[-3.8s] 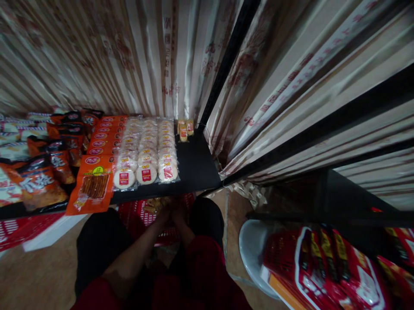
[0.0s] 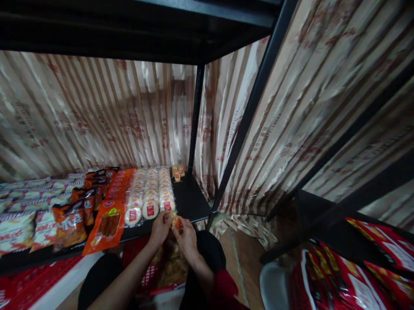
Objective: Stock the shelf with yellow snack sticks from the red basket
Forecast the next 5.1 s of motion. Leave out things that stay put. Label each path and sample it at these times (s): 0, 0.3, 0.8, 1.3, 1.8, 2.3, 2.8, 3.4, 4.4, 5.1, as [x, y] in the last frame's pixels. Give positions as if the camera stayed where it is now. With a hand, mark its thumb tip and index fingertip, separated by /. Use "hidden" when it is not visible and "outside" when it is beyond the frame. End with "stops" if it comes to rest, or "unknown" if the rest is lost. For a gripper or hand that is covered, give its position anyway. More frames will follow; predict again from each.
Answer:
yellow snack stick packet with red label: [176, 221] [179, 203] [185, 182] [187, 172] [188, 168] [187, 165] [183, 165] stops
left hand: [172, 216]/[171, 214] [175, 206]/[175, 202] [183, 191]/[185, 187] [186, 183]/[188, 180] [183, 181]/[186, 176] [184, 183]/[185, 176] [181, 185]/[180, 177] [181, 184]/[180, 177] [183, 184]/[183, 174] [184, 185]/[185, 175]
right hand: [176, 226]/[177, 217] [180, 211]/[181, 205] [187, 191]/[188, 187] [188, 181]/[190, 178] [189, 175]/[192, 173] [190, 173]/[191, 169] [185, 171]/[186, 168] [186, 172]/[185, 168] [187, 172]/[185, 172] [185, 173]/[184, 173]

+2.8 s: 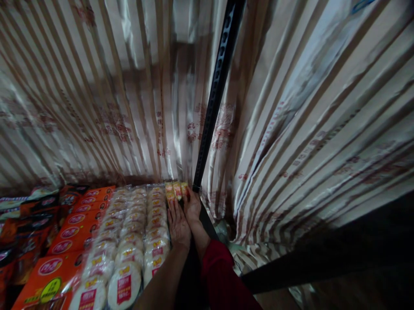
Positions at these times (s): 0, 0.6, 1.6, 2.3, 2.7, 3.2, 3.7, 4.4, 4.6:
yellow snack stick packet with red label: hidden hidden [176, 194] [179, 196] [191, 194] [195, 194] [193, 192] [191, 191] [190, 190]
left hand: [180, 218]/[179, 203] [180, 218]/[180, 204] [183, 218]/[185, 201] [186, 220]/[187, 202] [187, 219]/[189, 203] [185, 219]/[187, 205] stops
right hand: [188, 194]/[188, 188] [188, 195]/[188, 188] [190, 197]/[186, 196] [188, 200]/[185, 199] [196, 199]/[194, 197] [199, 202]/[200, 193] [197, 200]/[195, 195] [195, 200]/[193, 191] [192, 201]/[193, 190]

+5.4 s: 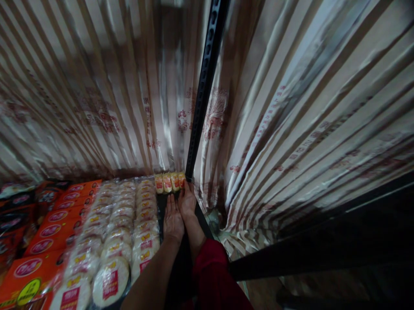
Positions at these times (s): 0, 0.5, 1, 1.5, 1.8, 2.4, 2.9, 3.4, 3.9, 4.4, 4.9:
left hand: [175, 211]/[176, 198] [175, 211]/[176, 199] [175, 211]/[176, 200] [174, 211]/[175, 197] [173, 211]/[174, 197] [171, 203]/[172, 202] [163, 199]/[161, 195] [167, 195]/[171, 185] [170, 193]/[171, 186] [167, 196]/[169, 186] [167, 196]/[169, 188]
right hand: [184, 190]/[184, 180] [184, 191]/[183, 180] [184, 191]/[180, 182] [177, 188]/[178, 180] [176, 188]/[176, 178] [177, 188]/[175, 179] [175, 188]/[174, 179] [175, 188]/[174, 179] [175, 189]/[173, 178] [174, 190]/[171, 181] [174, 191]/[172, 182]

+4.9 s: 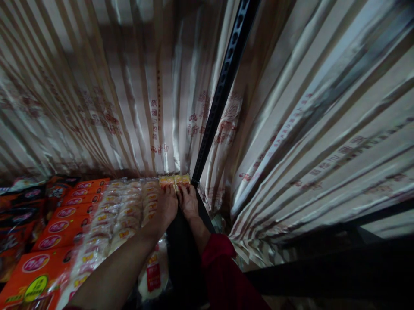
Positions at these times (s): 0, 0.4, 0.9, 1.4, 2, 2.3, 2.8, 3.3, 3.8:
left hand: [173, 199]/[175, 191] [173, 201]/[175, 191] [173, 203]/[175, 192] [174, 203]/[174, 192] [174, 202]/[174, 191] [175, 202]/[176, 191] [178, 227]/[185, 207] [182, 291]/[191, 253] outside
right hand: [180, 194]/[178, 185] [181, 193]/[177, 186] [183, 192]/[181, 184] [185, 192]/[185, 186] [185, 192]/[185, 188] [185, 192]/[185, 189] [188, 190]/[185, 188] [190, 228]/[186, 220] [191, 291]/[188, 269]

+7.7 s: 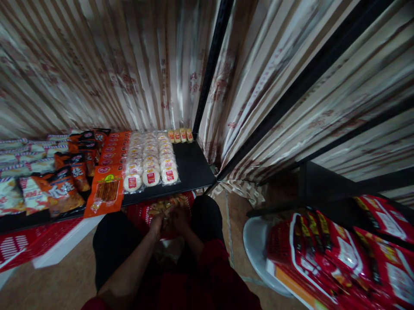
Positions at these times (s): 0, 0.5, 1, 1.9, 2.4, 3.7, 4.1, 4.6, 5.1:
yellow snack stick packet with red label: hidden [169, 214] [169, 215] [174, 212] [175, 211] [184, 208] [184, 197] [188, 178] [189, 170]
left hand: [165, 214]/[165, 216] [164, 215]/[165, 216] [160, 215]/[161, 218] [165, 211]/[168, 218] [166, 212]/[170, 217] [174, 210]/[177, 214] [183, 204]/[182, 205] [188, 185]/[185, 186] [187, 181]/[185, 176]
right hand: [174, 216]/[167, 214] [178, 214]/[171, 210] [181, 217]/[170, 210] [181, 215]/[176, 209] [183, 209]/[179, 204] [185, 198]/[186, 196] [186, 187]/[185, 186] [188, 183]/[188, 181] [190, 173]/[189, 173]

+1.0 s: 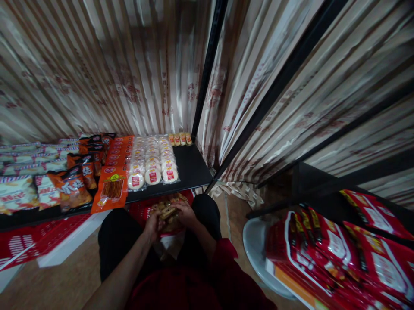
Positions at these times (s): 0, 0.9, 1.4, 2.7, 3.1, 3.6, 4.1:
yellow snack stick packet with red label: [169, 213] [174, 209] [175, 208] [183, 204] [183, 194] [187, 177] [188, 169]
left hand: [161, 212]/[162, 215] [165, 208]/[169, 214] [167, 208]/[171, 213] [174, 206]/[177, 210] [183, 200]/[181, 201] [187, 183]/[184, 184] [186, 179]/[185, 175]
right hand: [181, 214]/[170, 207] [181, 211]/[176, 206] [182, 206]/[179, 202] [184, 194]/[185, 193] [185, 184]/[184, 184] [186, 180]/[187, 179] [188, 172]/[188, 172]

